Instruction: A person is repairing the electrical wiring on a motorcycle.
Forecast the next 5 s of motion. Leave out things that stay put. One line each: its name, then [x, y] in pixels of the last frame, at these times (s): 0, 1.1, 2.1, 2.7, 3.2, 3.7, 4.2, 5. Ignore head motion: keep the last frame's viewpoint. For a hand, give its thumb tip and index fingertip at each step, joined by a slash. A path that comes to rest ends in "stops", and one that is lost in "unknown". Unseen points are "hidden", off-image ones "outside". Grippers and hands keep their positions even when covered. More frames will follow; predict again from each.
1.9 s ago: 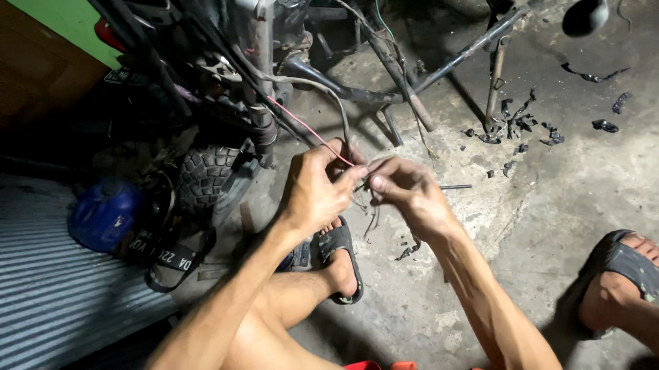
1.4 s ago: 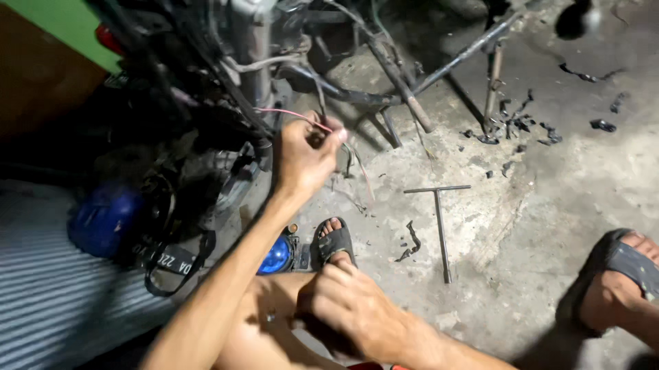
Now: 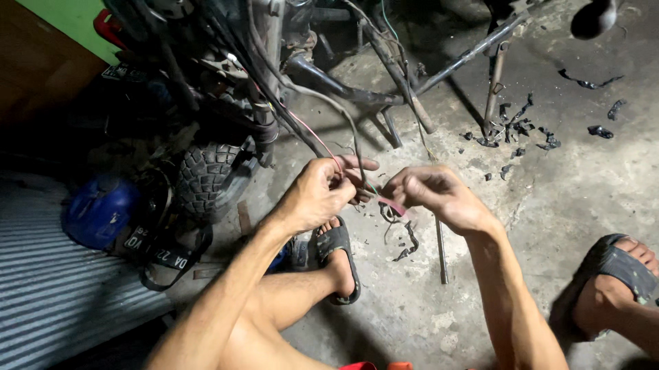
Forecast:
red and black wire bundle: [322, 146] [286, 157] [276, 92] [260, 103] stops
grey sheathed cable: [345, 113] [368, 100] [343, 38] [344, 23] [349, 49] [353, 45] [348, 32] [364, 63]
looped black cable: [278, 108] [240, 87] [275, 69] [282, 61] [303, 100] [250, 114] [250, 114] outside
left hand: [353, 183]/[376, 166] [319, 202]/[326, 198] [329, 144]/[322, 134] [338, 152]/[326, 164] [357, 228]/[352, 218] outside outside outside
right hand: [399, 184]/[384, 194] [424, 185]/[412, 189] [381, 132]/[377, 137] [353, 181]/[348, 172] [372, 193]/[369, 195] [377, 219]/[375, 223] [375, 219]/[385, 224] [368, 201]/[370, 189]

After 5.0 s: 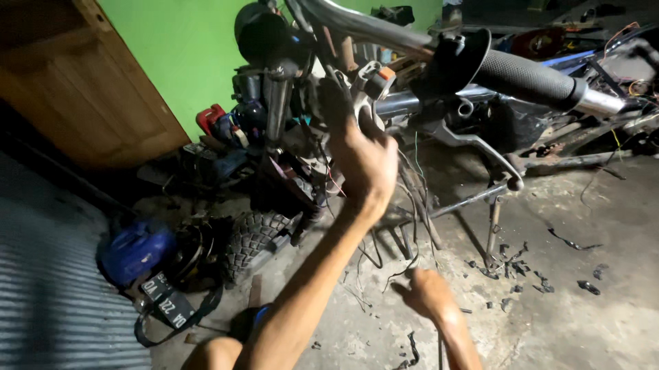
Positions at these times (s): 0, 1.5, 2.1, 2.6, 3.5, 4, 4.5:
grey sheathed cable: [404, 185] [417, 178] [413, 172] [406, 164] stops
looped black cable: [376, 144] [380, 173] [378, 183] stops
thick black cable: [318, 115] [318, 115] [318, 115] [315, 86] [321, 114] [145, 35] [196, 40]
left hand: [371, 107]/[360, 83] [301, 77]/[296, 67] [291, 75]/[306, 80] [304, 109]/[297, 109] [330, 138]/[315, 113] [142, 68]/[164, 54] [188, 66]/[205, 56]
right hand: [390, 281]/[392, 274] [395, 151]/[401, 166] [390, 149]/[378, 165] [392, 156]/[390, 167] [387, 158]/[383, 174] [394, 162]/[393, 177] [396, 166]/[396, 179]

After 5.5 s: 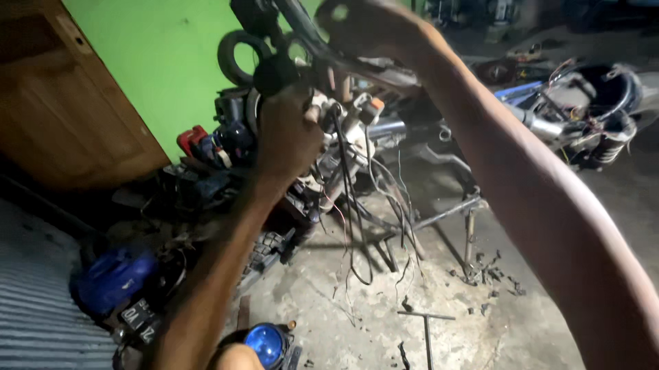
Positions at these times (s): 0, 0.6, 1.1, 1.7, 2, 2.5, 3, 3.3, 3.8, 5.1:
red and black wire bundle: [333, 209] [333, 209] [333, 209] [343, 210] [349, 219] [324, 200] [323, 196] [321, 197] [328, 212] [332, 199]
looped black cable: [351, 203] [351, 203] [351, 203] [351, 203] [351, 203] [351, 184] [348, 189] [353, 173] stops
thick black cable: [319, 51] [312, 7] hidden hidden hidden hidden hidden hidden hidden hidden
left hand: [323, 111]/[327, 114] [277, 85]/[269, 79] [310, 35]/[307, 21] [353, 228]/[350, 232] [362, 249]/[364, 249] [310, 245]/[306, 242] [323, 206]/[311, 199] [322, 208]/[319, 203] [328, 221]/[325, 214] [329, 202]/[331, 202]
right hand: [356, 27]/[358, 31] outside [426, 39]/[408, 34] [407, 277]/[402, 268] [386, 263]/[384, 248] [361, 247]/[365, 258] [361, 264]/[366, 255] [365, 251]/[366, 238] [345, 227]/[348, 225] [336, 209]/[333, 213]

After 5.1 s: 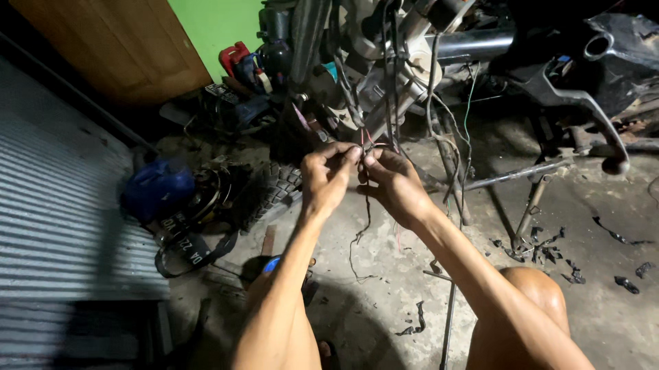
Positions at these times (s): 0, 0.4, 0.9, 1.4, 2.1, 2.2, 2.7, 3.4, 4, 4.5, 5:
red and black wire bundle: [364, 144] [363, 142] [364, 144] [364, 145] [364, 146] [367, 143] [364, 143] [364, 141] [367, 145] [367, 140] [378, 139]
left hand: [358, 147]/[360, 148] [352, 151]/[358, 147] [351, 144]/[337, 122] [358, 147]/[347, 136] [352, 155]/[337, 135] [362, 153]/[344, 132] [356, 153]/[350, 152] [368, 149]/[356, 131] [356, 158]/[350, 143] [367, 149]/[359, 139] [349, 188]/[354, 183]
right hand: [365, 158]/[362, 162] [365, 155]/[363, 164] [360, 157]/[361, 162] [365, 154]/[365, 157] [361, 159]/[362, 164] [361, 159]/[362, 164] [367, 157]/[368, 162] [364, 156]/[365, 162] [363, 159]/[366, 164] [367, 156]/[367, 162] [378, 153]/[381, 156]

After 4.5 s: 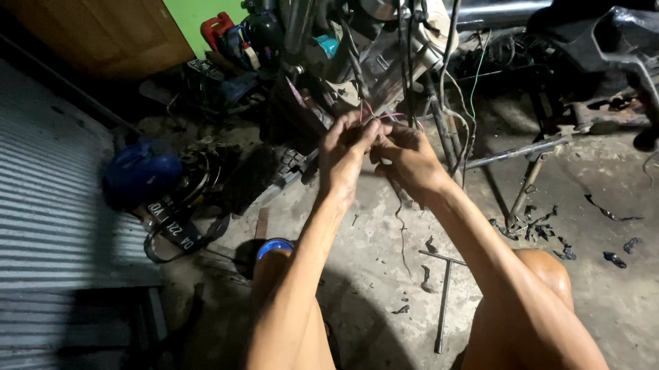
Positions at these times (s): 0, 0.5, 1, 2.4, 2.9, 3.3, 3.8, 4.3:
red and black wire bundle: [367, 116] [380, 115] [361, 117] [368, 119] [361, 119] stops
left hand: [370, 124]/[361, 114] [347, 168]/[352, 163] [360, 133]/[362, 122] [368, 131]/[367, 122] [354, 139]/[339, 115] [356, 137]/[328, 110] [349, 139]/[316, 110] [356, 136]/[339, 120]
right hand: [368, 132]/[368, 139] [380, 129]/[383, 133] [373, 128]/[374, 124] [386, 122]/[382, 129] [353, 125]/[353, 129] [362, 125]/[353, 131] [357, 127]/[352, 131] [359, 132]/[354, 137]

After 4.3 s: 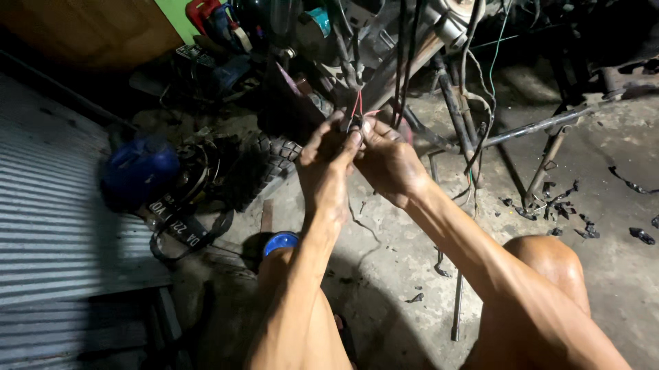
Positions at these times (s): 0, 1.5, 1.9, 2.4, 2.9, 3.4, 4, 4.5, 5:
red and black wire bundle: [358, 111] [367, 112] [365, 111] [368, 108] [366, 112] [373, 113] [364, 107] [364, 107] [365, 112]
left hand: [358, 129]/[337, 109] [368, 135]/[351, 121] [369, 138]/[349, 121] [362, 136]/[347, 117] [357, 137]/[345, 127] [367, 135]/[354, 127] [356, 149]/[356, 134] [357, 138]/[356, 128] [358, 142]/[358, 139]
right hand: [362, 122]/[356, 129] [372, 125]/[375, 119] [388, 108]/[394, 109] [385, 128]/[381, 115] [361, 131]/[368, 114] [373, 133]/[380, 125] [372, 118]/[376, 106] [366, 123]/[370, 109] [372, 144]/[377, 132]

